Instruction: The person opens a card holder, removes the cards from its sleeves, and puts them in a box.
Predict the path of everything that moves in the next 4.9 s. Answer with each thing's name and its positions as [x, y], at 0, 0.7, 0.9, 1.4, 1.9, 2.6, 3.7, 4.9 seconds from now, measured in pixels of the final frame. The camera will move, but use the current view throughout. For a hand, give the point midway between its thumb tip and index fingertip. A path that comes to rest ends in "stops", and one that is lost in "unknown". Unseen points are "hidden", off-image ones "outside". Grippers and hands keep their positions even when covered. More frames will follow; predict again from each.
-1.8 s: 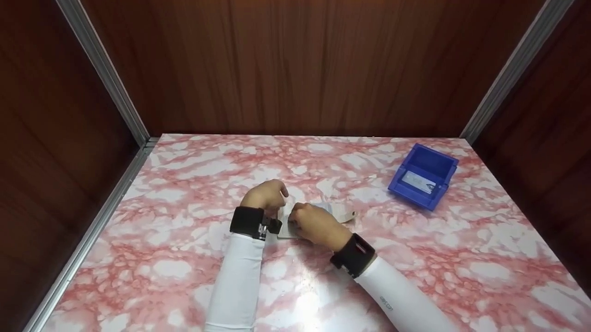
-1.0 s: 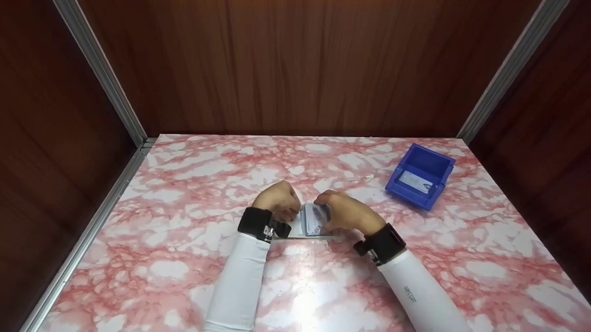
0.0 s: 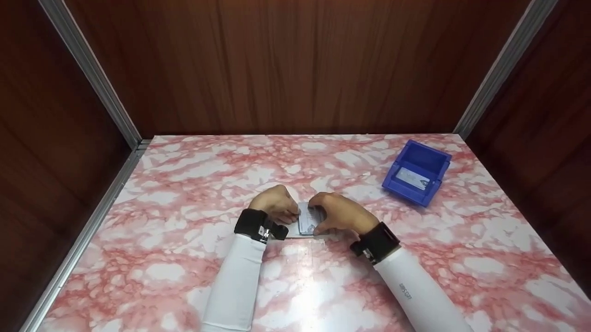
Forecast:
pale gray printed card: [309, 218] [307, 218] [306, 217] [304, 217] [303, 218] [303, 218] [299, 217] [289, 209]
left hand: [303, 211] [302, 211] [300, 210] [300, 211] [300, 210] [300, 210] [305, 212] [292, 201]

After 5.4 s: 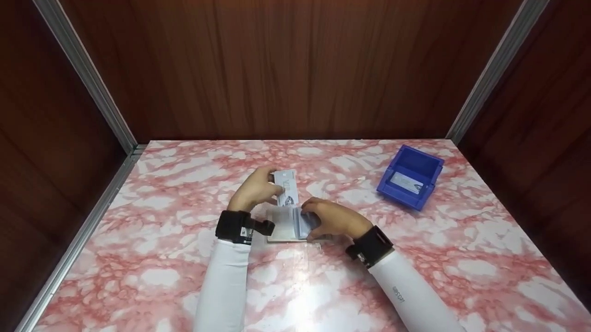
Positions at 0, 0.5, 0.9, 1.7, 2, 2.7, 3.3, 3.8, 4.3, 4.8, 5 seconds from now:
pale gray printed card: [285, 187] [300, 178] [304, 181] [307, 187] [307, 188] [318, 181] [400, 148] [412, 164] [404, 179] [398, 182] [398, 182]
left hand: [288, 181] [302, 170] [308, 174] [311, 179] [310, 181] [303, 201] [303, 207] stops
right hand: [308, 224] [311, 217] [324, 183] [318, 182] [317, 183] [329, 176] [412, 141] [424, 158] [413, 174] [409, 181] [409, 178]

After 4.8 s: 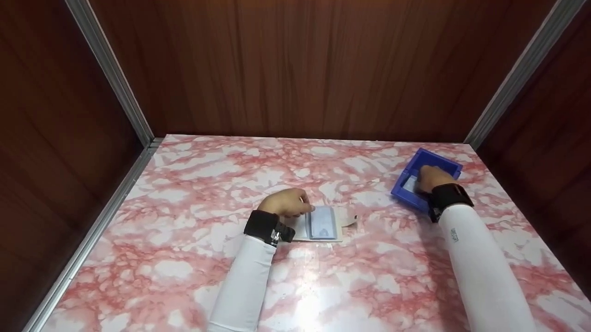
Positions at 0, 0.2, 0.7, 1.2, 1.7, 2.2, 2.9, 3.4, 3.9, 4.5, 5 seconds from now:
left hand: [315, 206] [314, 206] [314, 205] [314, 204] [303, 202] [305, 206] [305, 206] [307, 205] [305, 200] [301, 197] [294, 192]
right hand: [425, 185] [425, 182] [426, 174] [412, 146] [338, 194] [327, 220] [327, 226] [328, 218] [333, 205] [327, 206] [305, 210]

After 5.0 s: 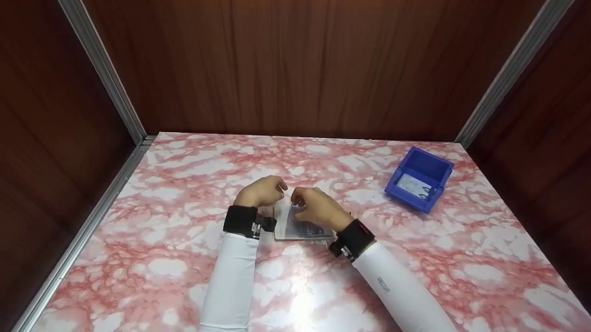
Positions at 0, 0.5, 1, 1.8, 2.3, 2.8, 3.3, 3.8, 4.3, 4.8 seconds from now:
left hand: [289, 190] [290, 191] [293, 194] [306, 212] stops
right hand: [300, 208] [294, 210] [311, 211] [324, 217] [326, 221] [322, 222] [316, 222] stops

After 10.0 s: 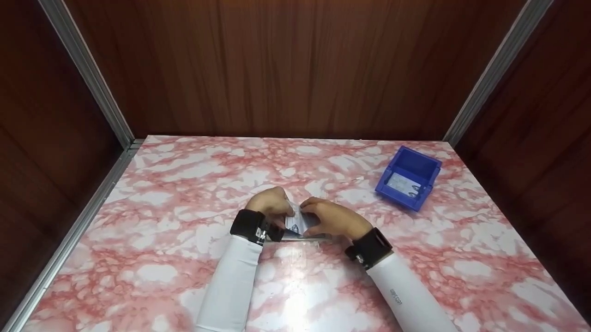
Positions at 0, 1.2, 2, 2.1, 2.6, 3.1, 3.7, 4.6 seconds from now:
pale gray printed card: [294, 219] [289, 211] [299, 201] [300, 200] [305, 196] [309, 194] [319, 186] [420, 157]
left hand: [294, 211] [290, 201] [302, 192] [304, 192] [309, 189] [305, 192] [298, 207] [297, 209]
right hand: [307, 221] [310, 221] [310, 199] [312, 197] [315, 190] [318, 187] [328, 179] [427, 147]

